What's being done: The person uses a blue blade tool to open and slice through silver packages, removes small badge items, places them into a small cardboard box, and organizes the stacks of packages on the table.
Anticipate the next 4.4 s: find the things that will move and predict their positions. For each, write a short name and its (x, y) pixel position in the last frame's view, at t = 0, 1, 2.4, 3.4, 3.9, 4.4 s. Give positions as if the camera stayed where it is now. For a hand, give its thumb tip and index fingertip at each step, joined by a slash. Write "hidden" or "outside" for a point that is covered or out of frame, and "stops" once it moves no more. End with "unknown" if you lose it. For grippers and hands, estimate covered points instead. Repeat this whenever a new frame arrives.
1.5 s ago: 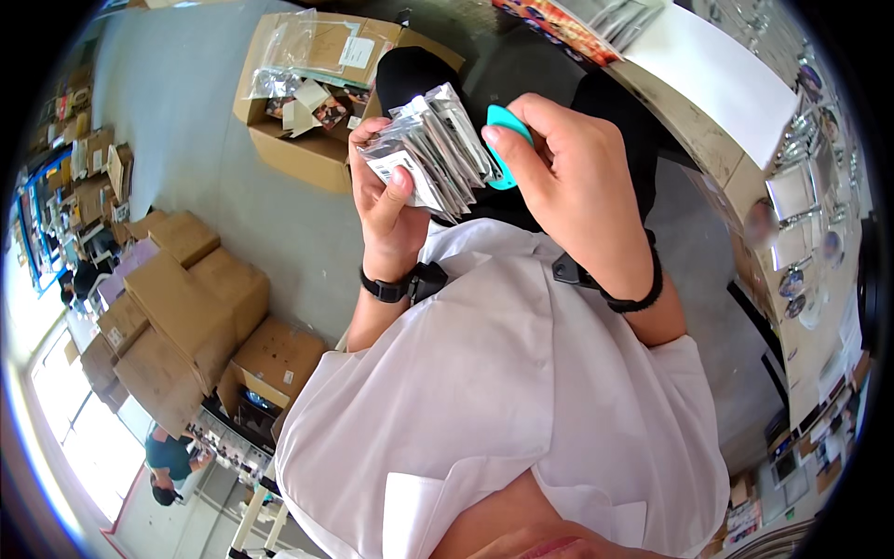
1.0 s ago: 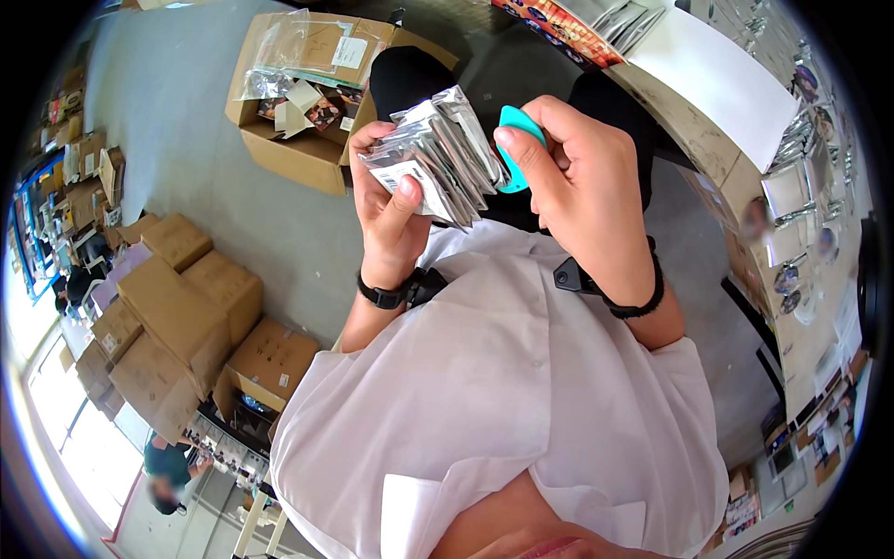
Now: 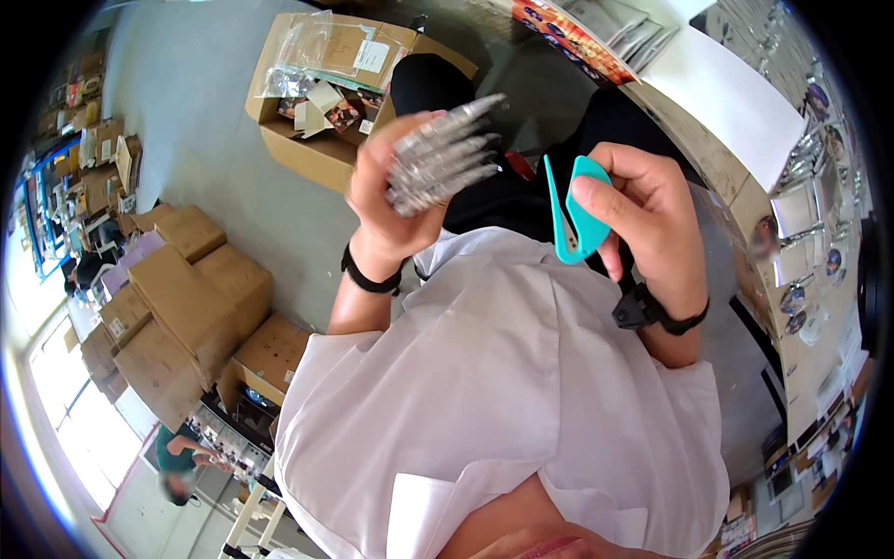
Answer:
teal blade tool: (583, 212) (595, 223) (591, 248) (609, 286) (624, 257) (611, 264)
stack of silver packages: (440, 155) (483, 204) (514, 258) (529, 268) (497, 205) (500, 182)
left hand: (466, 180)/(395, 128) (463, 226)/(490, 262) (503, 266)/(509, 310) (509, 292)/(504, 321) (468, 238)/(454, 142) (452, 195)/(483, 139)
right hand: (571, 180)/(579, 208) (571, 191)/(581, 222) (576, 220)/(582, 242) (596, 251)/(604, 285) (620, 240)/(628, 259) (606, 253)/(622, 263)

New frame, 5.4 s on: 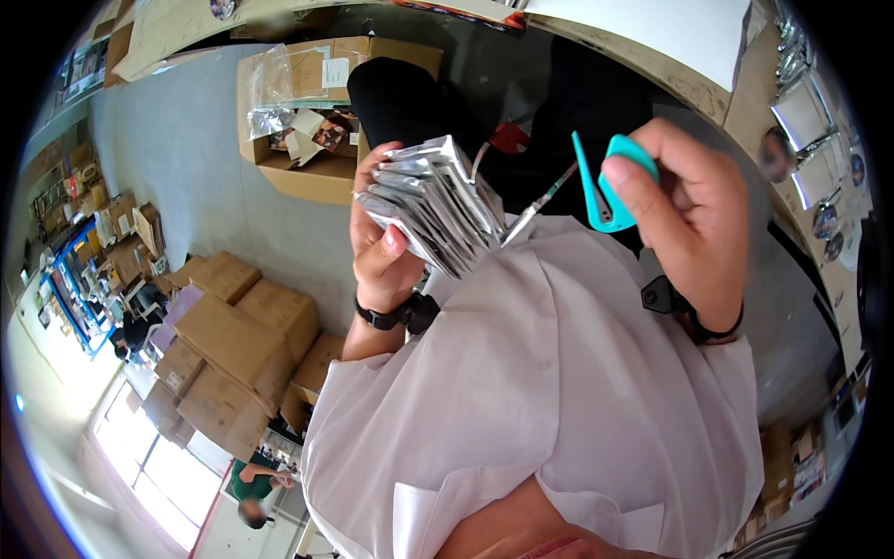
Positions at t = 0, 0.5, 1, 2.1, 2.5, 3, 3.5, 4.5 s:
teal blade tool: (616, 184) (682, 87) hidden hidden hidden hidden (656, 51) (656, 51)
stack of silver packages: (432, 205) (440, 196) (473, 169) (511, 126) (496, 136) (507, 159) (487, 201) (459, 220)
silver package: hidden hidden hidden hidden hidden hidden (496, 206) (485, 242)
left hand: (395, 235)/(388, 140) (389, 216)/(433, 110) (414, 164)/(475, 82) (466, 222)/(441, 63) (520, 169)/(446, 124) (507, 213)/(462, 103) (419, 208)/(514, 160) (462, 280)/(503, 142)
right hand: (606, 164)/(623, 186) (677, 67)/(688, 55) (676, 64)/(690, 45) (483, 181)/(526, 29) (457, 180)/(496, 63) (521, 174)/(522, 124) (495, 217)/(486, 155) (507, 207)/(500, 194)

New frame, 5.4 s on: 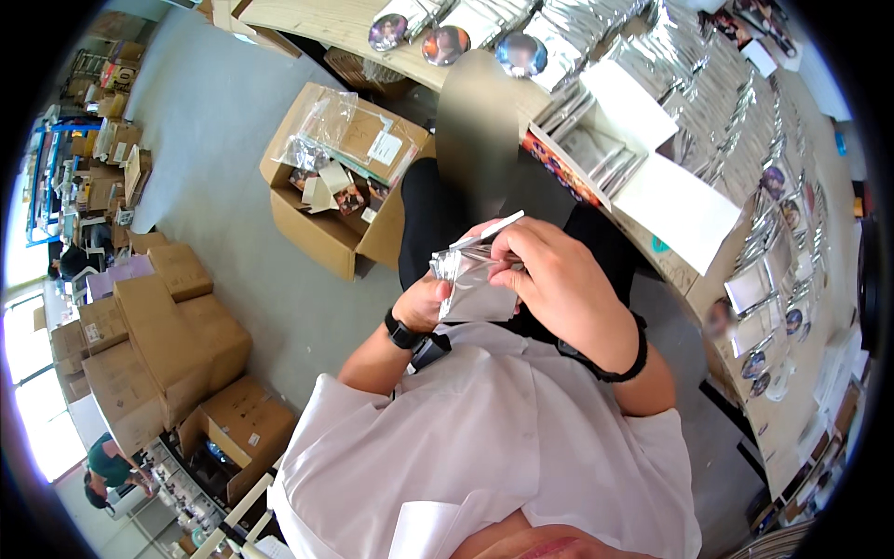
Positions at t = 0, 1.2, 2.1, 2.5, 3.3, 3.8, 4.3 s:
stack of silver packages: (469, 277) (422, 238) (515, 317) (540, 332) (539, 332) (537, 335) (502, 279)
silver package: (478, 286) outside hidden hidden hidden hidden hidden
silver package: hidden hidden hidden hidden (616, 363) (603, 359) (512, 328)
purple round badge: hidden hidden hidden hidden (568, 343) (572, 318) hidden
left hand: (443, 292)/(502, 228) (386, 240)/(438, 194) (470, 378)/(567, 271) (505, 400)/(582, 292) (516, 381)/(581, 291) (522, 344)/(578, 290) (474, 298)/(545, 239)
right hand: (502, 276)/(507, 259) outside (540, 355)/(548, 320) (573, 376)/(586, 359) (595, 328)/(600, 322) (594, 308)/(587, 299) (547, 293)/(554, 292)

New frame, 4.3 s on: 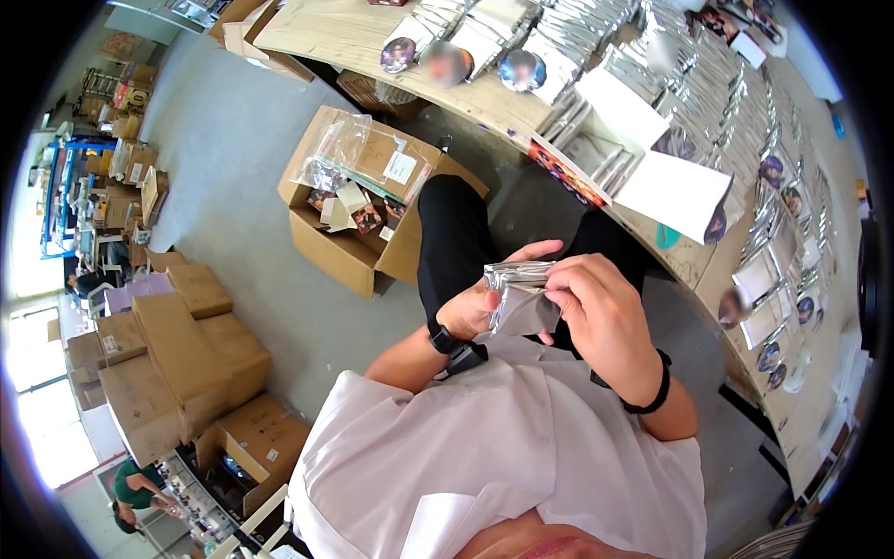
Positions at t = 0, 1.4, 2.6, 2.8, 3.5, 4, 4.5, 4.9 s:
stack of silver packages: (517, 279) (400, 223) (537, 336) (537, 337) (564, 295) (521, 249) (499, 225) (497, 254)
silver package: (525, 310) outside hidden hidden hidden hidden hidden hidden
silver package: hidden hidden (533, 344) (545, 350) (582, 329) outside (582, 29) hidden
blue round badge: hidden hidden (588, 321) (576, 336) hidden hidden hidden hidden
left hand: (490, 295)/(556, 242) (387, 239)/(421, 183) (512, 345)/(577, 317) (521, 351)/(580, 302) (547, 310)/(593, 281) (505, 228)/(545, 224) (471, 216)/(516, 196) (474, 288)/(525, 218)
right hand: (559, 289)/(565, 287) outside (612, 306)/(616, 300) (593, 330)/(597, 325) (617, 340)/(635, 317) outside (593, 7)/(594, 0) (790, 162)/(769, 122)

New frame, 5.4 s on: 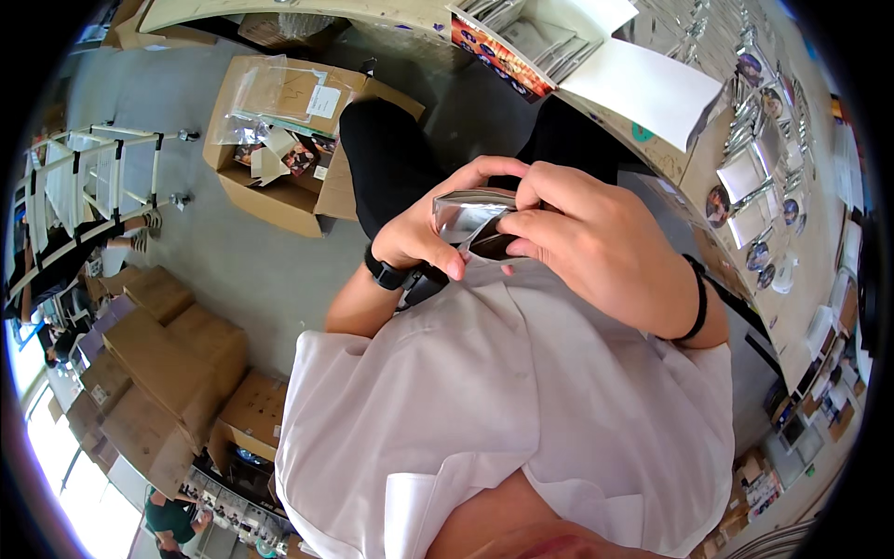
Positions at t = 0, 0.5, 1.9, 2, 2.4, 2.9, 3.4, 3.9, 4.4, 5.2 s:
stack of silver packages: (469, 219) (503, 251) (605, 193) (587, 190) (583, 191) (612, 197) (617, 242) (620, 241) (671, 262) (791, 240)
silver package: (489, 242) (514, 272) (808, 93) (792, 84) (780, 86) hidden hidden hidden hidden hidden
left hand: (462, 282)/(525, 172) (479, 287)/(538, 202) (587, 145)/(615, 187) (565, 139)/(600, 181) (567, 146)/(593, 182) (606, 205)/(622, 167) (611, 252)/(638, 189) (597, 214)/(626, 202) (690, 249)/(677, 214) (710, 307)/(743, 300)
right hand: (532, 244)/(525, 233) (569, 260)/(564, 245) (818, 98)/(813, 85) (803, 89)/(798, 77) (795, 84)/(789, 74) (806, 230)/(806, 198) (646, 242)/(652, 243) (661, 220)/(654, 229) (683, 275)/(698, 253) (800, 237)/(802, 227)

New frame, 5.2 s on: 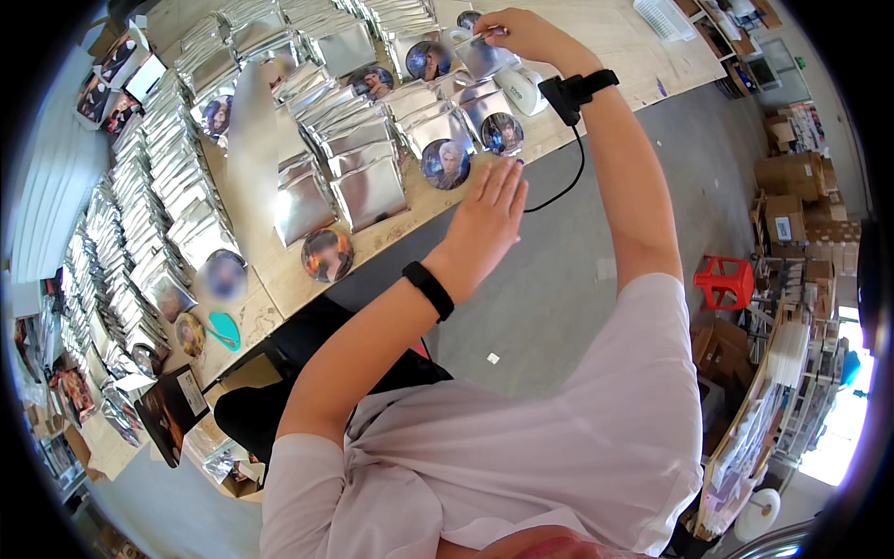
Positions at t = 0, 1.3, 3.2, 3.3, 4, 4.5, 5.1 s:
small printed cardboard box: (156, 405) (156, 405) (175, 406) (176, 408) (243, 497) (251, 496) (234, 489)
left hand: (509, 236)/(519, 182) (496, 219)/(509, 188) (192, 406)/(163, 403) (193, 407)/(164, 405) (270, 497)/(262, 474) (269, 486)/(257, 464) (243, 477)/(226, 457)
right hand: (481, 38)/(471, 27) (511, 152)/(514, 147) (197, 402)/(176, 370) (198, 401)/(173, 372) (236, 481)/(224, 496) (245, 486)/(238, 498) (241, 473)/(225, 495)

